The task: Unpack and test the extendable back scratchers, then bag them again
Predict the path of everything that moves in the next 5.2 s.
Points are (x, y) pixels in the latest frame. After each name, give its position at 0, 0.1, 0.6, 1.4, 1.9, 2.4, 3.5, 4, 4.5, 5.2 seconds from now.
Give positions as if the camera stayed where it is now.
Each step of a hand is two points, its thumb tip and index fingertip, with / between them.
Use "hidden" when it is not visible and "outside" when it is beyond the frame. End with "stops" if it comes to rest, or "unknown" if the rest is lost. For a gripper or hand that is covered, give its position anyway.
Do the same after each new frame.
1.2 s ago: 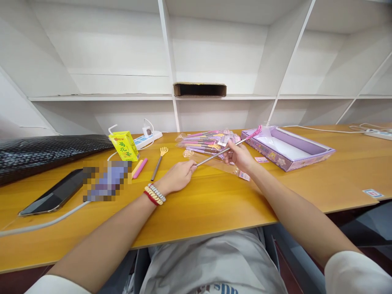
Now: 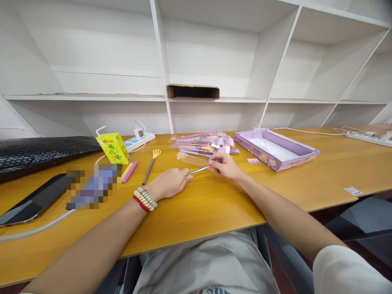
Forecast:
pink-claw metal back scratcher: (202, 169) (201, 168) (198, 169) (161, 161) (158, 157) (159, 156) (156, 156) (152, 166) stops
yellow-claw metal back scratcher: (151, 167) (151, 167) (151, 167) (151, 167) (151, 156) (151, 155) (147, 156) (145, 166) stops
clear plastic sleeve: (197, 160) (197, 160) (197, 160) (197, 160) (197, 160) (197, 160) (197, 160) (197, 160) (199, 167) (199, 172)
pink label card: (235, 176) (235, 176) (235, 176) (235, 176) (235, 176) (235, 176) (235, 176) (235, 176) (229, 176) (225, 184)
left hand: (190, 176)/(184, 180) (191, 176)/(185, 181) (191, 175)/(188, 177) (162, 165)/(155, 166) (157, 164)/(158, 164) (161, 163)/(158, 161) (155, 169)/(156, 167) (170, 166)/(173, 160) (186, 175)/(187, 166) (186, 175)/(185, 167)
right hand: (211, 161)/(211, 160) (208, 164)/(208, 162) (206, 168)/(204, 155) (207, 170)/(205, 157) (207, 171)/(205, 158) (218, 159)/(215, 158) (223, 157)/(223, 151) (223, 157)/(222, 155) (215, 162)/(218, 162) (215, 164)/(221, 166)

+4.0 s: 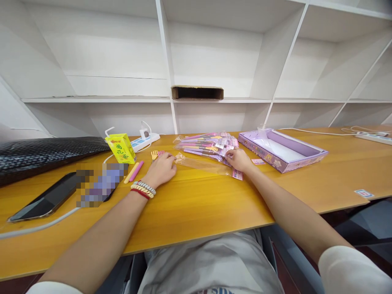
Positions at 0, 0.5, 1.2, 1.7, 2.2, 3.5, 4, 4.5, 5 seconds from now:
clear plastic sleeve: (207, 165) (205, 166) (204, 171) (209, 169) (220, 199) (190, 222) stops
pink label card: (238, 175) (233, 176) (230, 183) (235, 169) (227, 159) (204, 181) (234, 139) (255, 157) (255, 157)
left hand: (175, 166)/(177, 160) (190, 175)/(191, 166) (191, 174)/(189, 167) (191, 176)/(190, 169) (196, 177)/(193, 184) (203, 181)/(202, 178) (202, 184)/(204, 169) stops
right hand: (226, 157)/(226, 155) (219, 162)/(222, 162) (219, 164)/(225, 166) (233, 172)/(234, 165) (227, 157)/(228, 151) (208, 179)/(210, 180) (237, 140)/(236, 145) (257, 155)/(261, 153) (255, 159)/(261, 154)

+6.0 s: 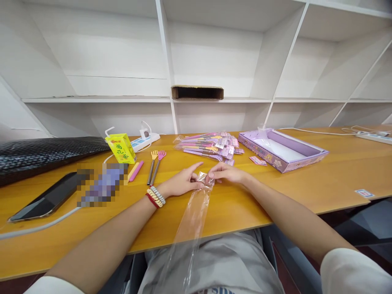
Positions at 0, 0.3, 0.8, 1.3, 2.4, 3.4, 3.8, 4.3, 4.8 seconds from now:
clear plastic sleeve: (192, 222) (218, 150) (257, 136) (269, 140) (278, 148) stops
left hand: (205, 185)/(203, 163) (187, 156)/(188, 148) (198, 169)/(197, 158) (199, 174)/(199, 162) (196, 179)/(195, 173) stops
right hand: (210, 177)/(207, 184) (256, 134)/(250, 138) (283, 140)/(289, 139) (274, 146)/(281, 147) (219, 161)/(221, 159) (216, 163)/(216, 156) (213, 169)/(215, 158) (217, 173)/(215, 163) (215, 173)/(212, 165)

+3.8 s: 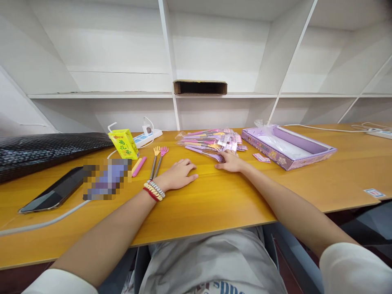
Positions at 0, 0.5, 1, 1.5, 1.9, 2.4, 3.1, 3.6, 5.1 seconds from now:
purple back scratcher: (205, 152) (207, 155) (206, 157) (207, 162) (211, 169) (212, 172) (208, 167) (209, 167) (189, 154)
clear plastic sleeve: (209, 154) (211, 158) (210, 159) (212, 164) (217, 171) (217, 172) (214, 167) (214, 167) (211, 163)
left hand: (198, 175)/(198, 169) (198, 175)/(198, 169) (198, 175)/(198, 169) (198, 176)/(198, 168) (199, 175)/(196, 161) (197, 170)/(197, 170) (186, 168)/(186, 169) (191, 169)/(194, 166) (164, 145)/(165, 141)
right hand: (216, 166)/(217, 154) (220, 169)/(217, 159) (217, 170)/(215, 162) (214, 171)/(213, 165) (222, 180)/(215, 177) (218, 179)/(213, 168) (220, 171)/(216, 165) (221, 169)/(216, 164) (218, 169)/(223, 168)

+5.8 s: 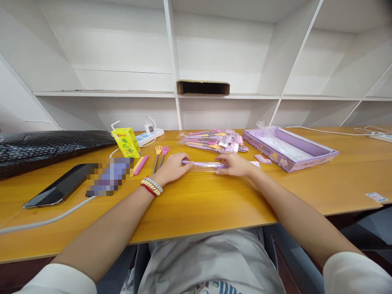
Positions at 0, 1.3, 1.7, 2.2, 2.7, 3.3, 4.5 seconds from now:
purple back scratcher: (207, 165) (187, 158) (188, 158) (197, 159) (206, 160) (205, 161) (203, 162)
clear plastic sleeve: (216, 167) (223, 160) (209, 155) stops
left hand: (193, 163)/(190, 163) (166, 146)/(164, 155) (168, 144)/(165, 156) (177, 145)/(173, 151) (194, 163)/(189, 167) (193, 162)/(186, 171) (197, 164)/(184, 174)
right hand: (217, 173)/(215, 160) (224, 164)/(227, 160) (217, 161)/(215, 158) (215, 164)/(220, 165) (221, 152)/(223, 157) (217, 161)/(216, 164) (218, 157)/(214, 159)

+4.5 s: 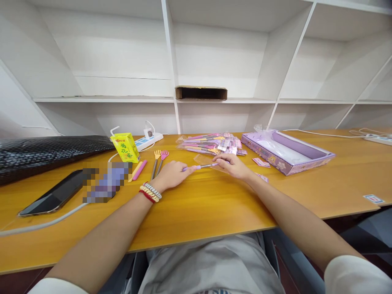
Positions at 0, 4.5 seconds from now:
left hand: (196, 168)/(183, 179) (216, 170)/(226, 167)
right hand: (217, 161)/(213, 164) (214, 172)/(211, 172)

